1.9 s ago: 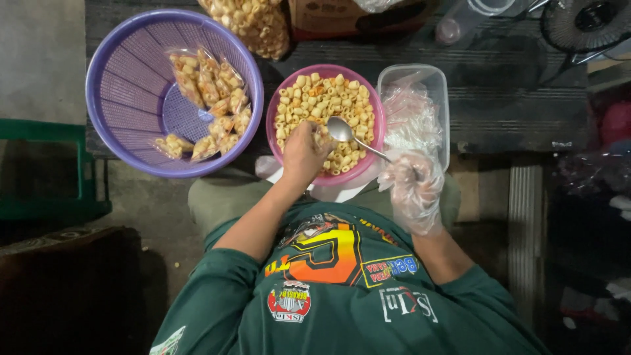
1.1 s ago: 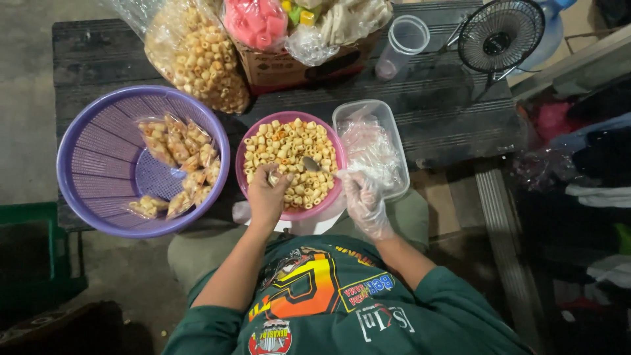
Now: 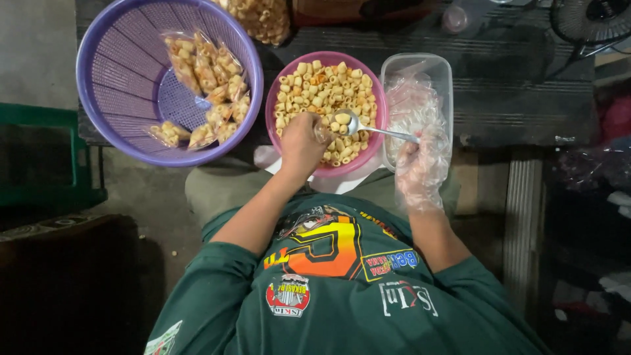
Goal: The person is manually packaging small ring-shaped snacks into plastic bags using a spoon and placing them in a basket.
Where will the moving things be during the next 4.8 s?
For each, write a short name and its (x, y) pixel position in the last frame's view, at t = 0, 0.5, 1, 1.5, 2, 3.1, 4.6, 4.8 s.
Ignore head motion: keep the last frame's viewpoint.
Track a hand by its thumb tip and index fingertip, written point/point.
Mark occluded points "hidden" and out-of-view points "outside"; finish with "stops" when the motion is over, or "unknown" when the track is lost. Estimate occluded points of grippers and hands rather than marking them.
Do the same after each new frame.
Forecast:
metal spoon: (373, 129) (368, 135) (377, 129) (365, 136) (364, 118) (360, 134) (370, 130) (373, 130)
small clear bag of ring snacks: (321, 134) (326, 135) (330, 128) (326, 131) (306, 130) (317, 130) (308, 132) (309, 130)
left hand: (331, 138)/(318, 123) (337, 139)/(324, 121) (347, 137)/(329, 117) (343, 135)/(328, 116) (327, 131)/(309, 113) (327, 133)/(313, 118) stops
right hand: (420, 131)/(420, 130) (404, 148)/(400, 159) (413, 147)/(410, 153) (398, 150)/(388, 171) (387, 134)/(377, 148) (396, 142)/(394, 147) (390, 139)/(386, 141) (400, 136)/(401, 136)

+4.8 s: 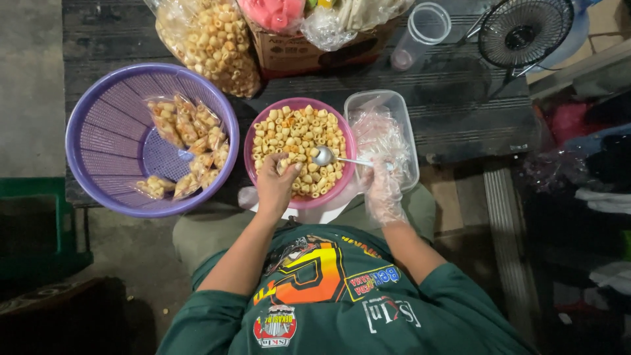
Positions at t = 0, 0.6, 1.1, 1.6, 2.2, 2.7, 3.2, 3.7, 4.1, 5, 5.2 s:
metal spoon: (344, 160) (347, 158) (328, 171) (326, 172) (343, 156) (340, 160) (328, 168) (336, 162) stops
small clear bag of ring snacks: (284, 167) (289, 169) (298, 170) (298, 168) (294, 172) (301, 197) (310, 206) (308, 165) (315, 181) (320, 192) (321, 190)
left hand: (302, 165)/(287, 155) (305, 169)/(289, 159) (310, 172)/(294, 161) (318, 170)/(299, 154) (283, 147)/(300, 144) (300, 183)/(306, 167) (317, 211)/(317, 204) (322, 180)/(314, 168) (317, 174)/(325, 169) (333, 204)/(327, 184) (327, 188)/(328, 188)
right hand: (369, 162)/(370, 162) (383, 163)/(384, 157) (365, 175)/(366, 177) (372, 185)/(371, 195) (380, 163)/(377, 171) (361, 173)/(357, 180) (331, 191)/(333, 179) (348, 171)/(346, 165) (350, 178)/(351, 169) (320, 185)/(319, 184) (317, 185)/(316, 186)

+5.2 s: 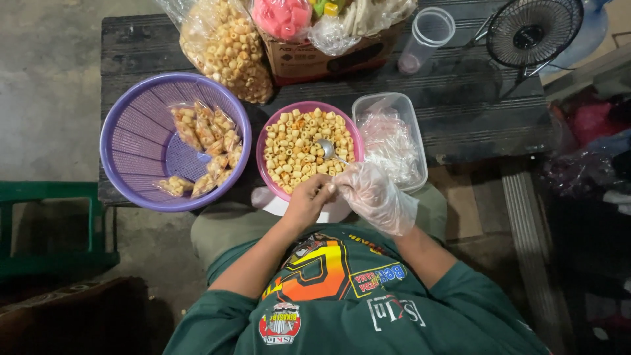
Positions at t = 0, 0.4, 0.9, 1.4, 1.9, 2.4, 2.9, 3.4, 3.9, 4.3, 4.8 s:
small clear bag of ring snacks: (331, 189) (333, 191) (332, 195) (329, 173) (327, 184) (185, 156) (211, 163) (202, 167) (204, 159) (206, 151) (206, 151)
left hand: (335, 186)/(337, 186) (337, 187)/(337, 184) (330, 183)/(329, 186) (319, 165)/(321, 164) (329, 179)/(323, 166) (181, 154)/(179, 159) (213, 162)/(193, 145) (205, 158)/(201, 159) (240, 127)/(237, 111) (327, 181)/(327, 174) (331, 174)/(329, 165)
right hand: (328, 186)/(327, 188) (337, 180)/(337, 184) (332, 177)/(332, 181) (336, 176)/(339, 170) (327, 184)/(326, 184) (337, 182)/(330, 180) (354, 182)/(347, 183) (410, 149)/(400, 162) (387, 147)/(389, 141) (385, 155)/(392, 148) (400, 146)/(402, 144)

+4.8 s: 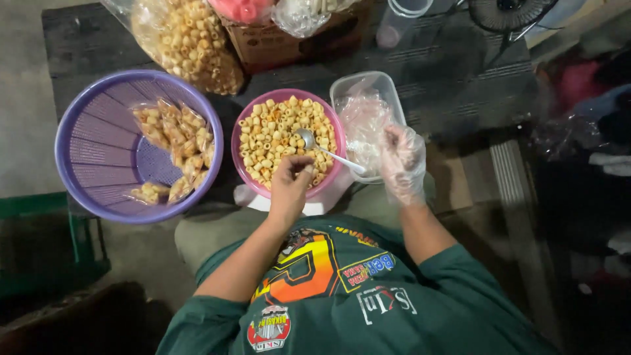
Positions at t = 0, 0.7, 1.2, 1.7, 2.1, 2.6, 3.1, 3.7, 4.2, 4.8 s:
small empty clear plastic bag: (385, 143) (310, 154) (307, 168) (310, 178) (306, 182) (307, 184) (308, 182) stops
left hand: (311, 170)/(309, 160) (312, 150)/(307, 137) (314, 189)/(312, 172) (318, 201)/(314, 180) (318, 202)/(314, 185) (320, 203)/(320, 181) (319, 197)/(320, 178) (316, 192)/(314, 177) (315, 185)/(318, 172) (312, 179)/(317, 176)
right hand: (381, 134)/(384, 131) (312, 162)/(312, 153) (307, 171)/(308, 170) (308, 184)/(306, 183) (305, 186)/(304, 186) (311, 186)/(309, 186) (316, 182)/(314, 182) (316, 182)/(314, 181) (311, 185)/(309, 185) (310, 181)/(308, 180)

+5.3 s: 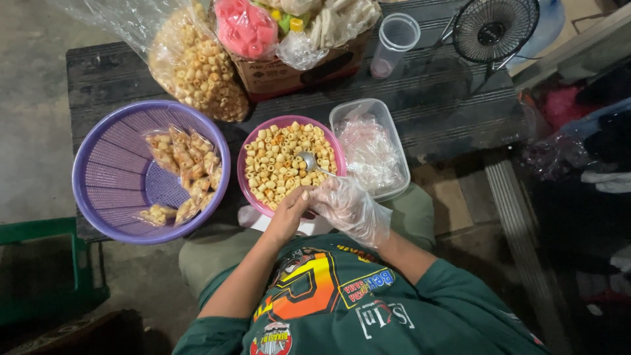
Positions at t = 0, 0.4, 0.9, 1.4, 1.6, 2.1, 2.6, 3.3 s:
left hand: (306, 192)/(318, 189) (302, 189)/(319, 187) (312, 197)/(322, 190) (318, 202)/(320, 189) (322, 209)/(324, 192) (309, 216)/(316, 187) (305, 210)/(313, 190) (306, 204)/(316, 188)
right hand: (312, 202)/(309, 201) (303, 201)/(302, 200) (310, 201)/(307, 199) (311, 200)/(308, 200) (316, 195)/(315, 195) (316, 208)/(309, 205) (303, 209)/(301, 203) (322, 218)/(317, 205)

